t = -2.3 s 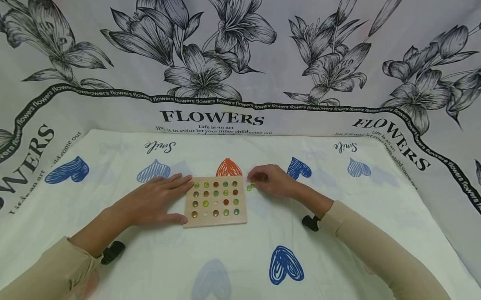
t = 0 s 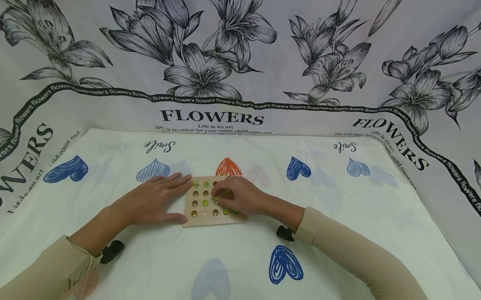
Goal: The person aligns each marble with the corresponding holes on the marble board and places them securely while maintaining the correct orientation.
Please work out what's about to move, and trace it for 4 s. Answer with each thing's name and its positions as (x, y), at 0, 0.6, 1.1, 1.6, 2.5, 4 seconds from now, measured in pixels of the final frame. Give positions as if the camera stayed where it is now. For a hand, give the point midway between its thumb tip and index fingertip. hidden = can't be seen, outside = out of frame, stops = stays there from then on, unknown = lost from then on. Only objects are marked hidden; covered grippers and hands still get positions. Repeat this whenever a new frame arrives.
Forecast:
right hand: (208, 202) (221, 189) (239, 185) stops

